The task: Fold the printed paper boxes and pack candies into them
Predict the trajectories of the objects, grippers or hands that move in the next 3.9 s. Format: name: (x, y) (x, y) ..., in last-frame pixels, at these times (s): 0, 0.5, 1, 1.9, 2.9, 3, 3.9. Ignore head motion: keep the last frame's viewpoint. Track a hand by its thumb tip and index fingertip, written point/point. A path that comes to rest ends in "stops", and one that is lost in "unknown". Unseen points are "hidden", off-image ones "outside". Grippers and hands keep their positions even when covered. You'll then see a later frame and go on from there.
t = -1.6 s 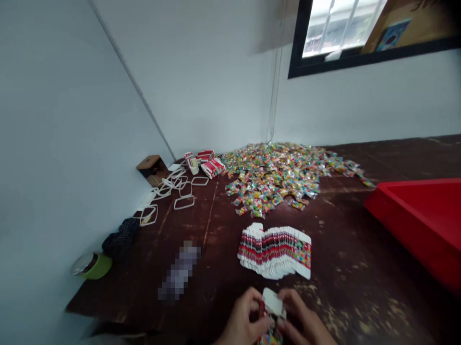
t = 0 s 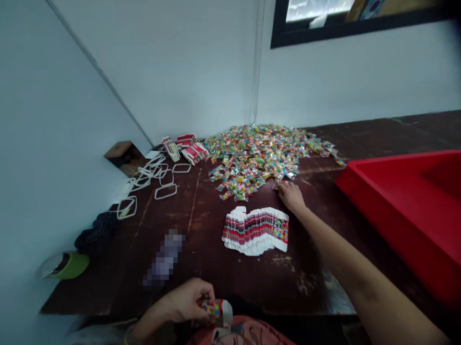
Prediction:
colorful printed paper box: (215, 311) (250, 268) (247, 270) (338, 326) hidden hidden hidden
colorful printed paper box: (282, 230) (282, 230) (282, 230) (282, 230) (263, 275) (264, 286) (261, 315)
small clear candy packet: (277, 187) (256, 254) hidden hidden hidden hidden hidden
left hand: (214, 319)/(218, 305) (256, 271)/(256, 255) (242, 256)/(255, 264) (273, 278)/(281, 271) (265, 292)/(272, 280) (268, 301)/(273, 293) (262, 301)/(262, 289)
right hand: (280, 189)/(279, 186) (260, 252)/(261, 252) unknown

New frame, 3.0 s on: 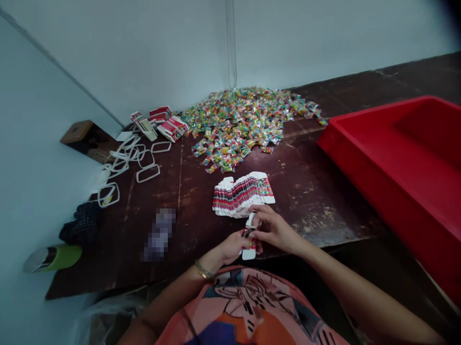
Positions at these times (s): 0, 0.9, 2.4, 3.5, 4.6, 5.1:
colorful printed paper box: (251, 239) (249, 261) (221, 261) (230, 227) (233, 234) (230, 233)
small clear candy packet: hidden hidden (224, 167) (235, 213) hidden hidden
left hand: (255, 250)/(259, 243) (250, 251)/(250, 242) (219, 265)/(228, 252) (239, 234)/(238, 222) (232, 228)/(242, 224) (231, 222)/(241, 219)
right hand: (252, 232)/(253, 227) (254, 250)/(251, 248) (227, 169)/(222, 163) (240, 215)/(235, 214) (236, 222)/(230, 215) (234, 227)/(225, 223)

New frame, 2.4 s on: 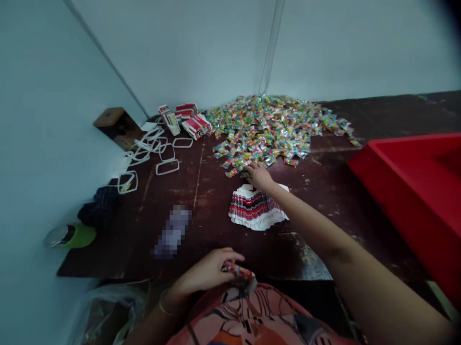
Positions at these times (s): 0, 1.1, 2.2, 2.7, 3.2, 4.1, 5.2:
colorful printed paper box: (240, 276) (251, 241) (257, 250) (256, 249) (260, 252) (366, 275) hidden
colorful printed paper box: (288, 202) (288, 202) (288, 202) (288, 202) (288, 202) (288, 202) (277, 274)
small clear candy packet: (246, 174) (260, 227) hidden hidden hidden hidden hidden
left hand: (236, 279)/(245, 266) (260, 249)/(257, 235) (253, 241)/(263, 239) (253, 235)/(263, 233) (260, 242)/(265, 236) (279, 246)/(286, 243) (293, 285)/(287, 278)
right hand: (250, 177)/(245, 170) (265, 229)/(259, 228) (261, 237)/(254, 227) (261, 243)/(251, 237) (270, 241)/(262, 233) (346, 272)/(338, 270) (287, 271)/(291, 275)

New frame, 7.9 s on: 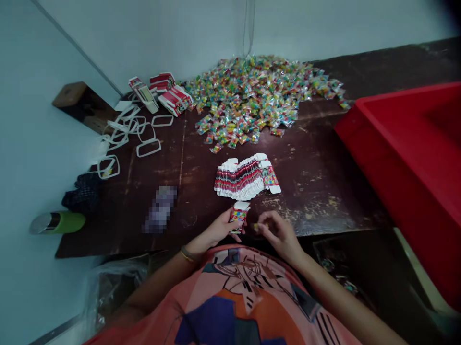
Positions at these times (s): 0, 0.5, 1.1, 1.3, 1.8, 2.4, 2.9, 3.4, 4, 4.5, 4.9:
colorful printed paper box: (269, 176) (269, 176) (269, 176) (269, 176) (269, 176) (269, 176) (269, 176) (245, 210) (250, 235) (254, 233) (256, 239)
small clear candy packet: (256, 227) (249, 206) hidden hidden hidden hidden hidden hidden hidden hidden hidden
left hand: (245, 224)/(246, 215) (255, 231)/(253, 219) (255, 234)/(255, 220) (239, 214)/(252, 223) (247, 220)/(252, 217) (252, 217)/(256, 210) (257, 216)/(265, 214) (254, 216)/(259, 209) (263, 247)/(261, 243) (270, 245)/(260, 240) (252, 232)/(250, 218)
right hand: (261, 226)/(260, 222) (245, 208)/(248, 209) (250, 213)/(247, 216) (257, 214)/(251, 211) (249, 220)/(242, 219) (253, 213)/(247, 207) (293, 214)/(286, 204) (257, 232)/(250, 223) (254, 235)/(252, 234) (258, 230)/(259, 231) (267, 225)/(265, 224)

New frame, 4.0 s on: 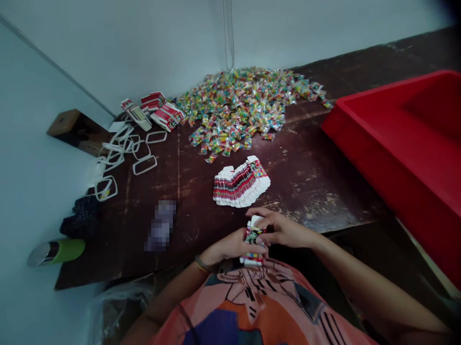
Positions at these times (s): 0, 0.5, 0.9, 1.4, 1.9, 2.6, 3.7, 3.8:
colorful printed paper box: (254, 242) (257, 240) (260, 245) (259, 251) (256, 251) (231, 252) (228, 220) (229, 220)
left hand: (267, 253)/(265, 250) (274, 250)/(264, 246) (255, 239)/(251, 225) (257, 242)/(261, 240) (253, 241)/(258, 222) (228, 256)/(232, 244) (223, 213)/(234, 211) (223, 214)/(234, 210)
right hand: (257, 242)/(255, 241) (260, 236)/(261, 237) (269, 230)/(267, 230) (265, 240)/(260, 233) (254, 236)/(251, 240) (232, 149)/(228, 144) (236, 213)/(233, 207) (236, 212)/(233, 208)

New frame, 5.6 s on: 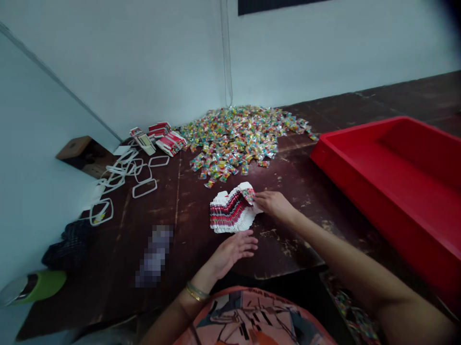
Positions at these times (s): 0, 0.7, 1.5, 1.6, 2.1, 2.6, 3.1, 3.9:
colorful printed paper box: hidden (253, 269) (249, 287) (245, 287) (241, 283) (213, 282) (248, 254) (247, 258)
small clear candy packet: (264, 164) (264, 164) (264, 164) (264, 164) (264, 164) (261, 191) (256, 239) hidden
left hand: (242, 236)/(252, 233) (264, 279)/(260, 275) (249, 272)/(248, 251) (246, 269)/(251, 253) (245, 282)/(246, 253) (217, 289)/(217, 287) (257, 263)/(257, 247) (246, 255)/(255, 250)

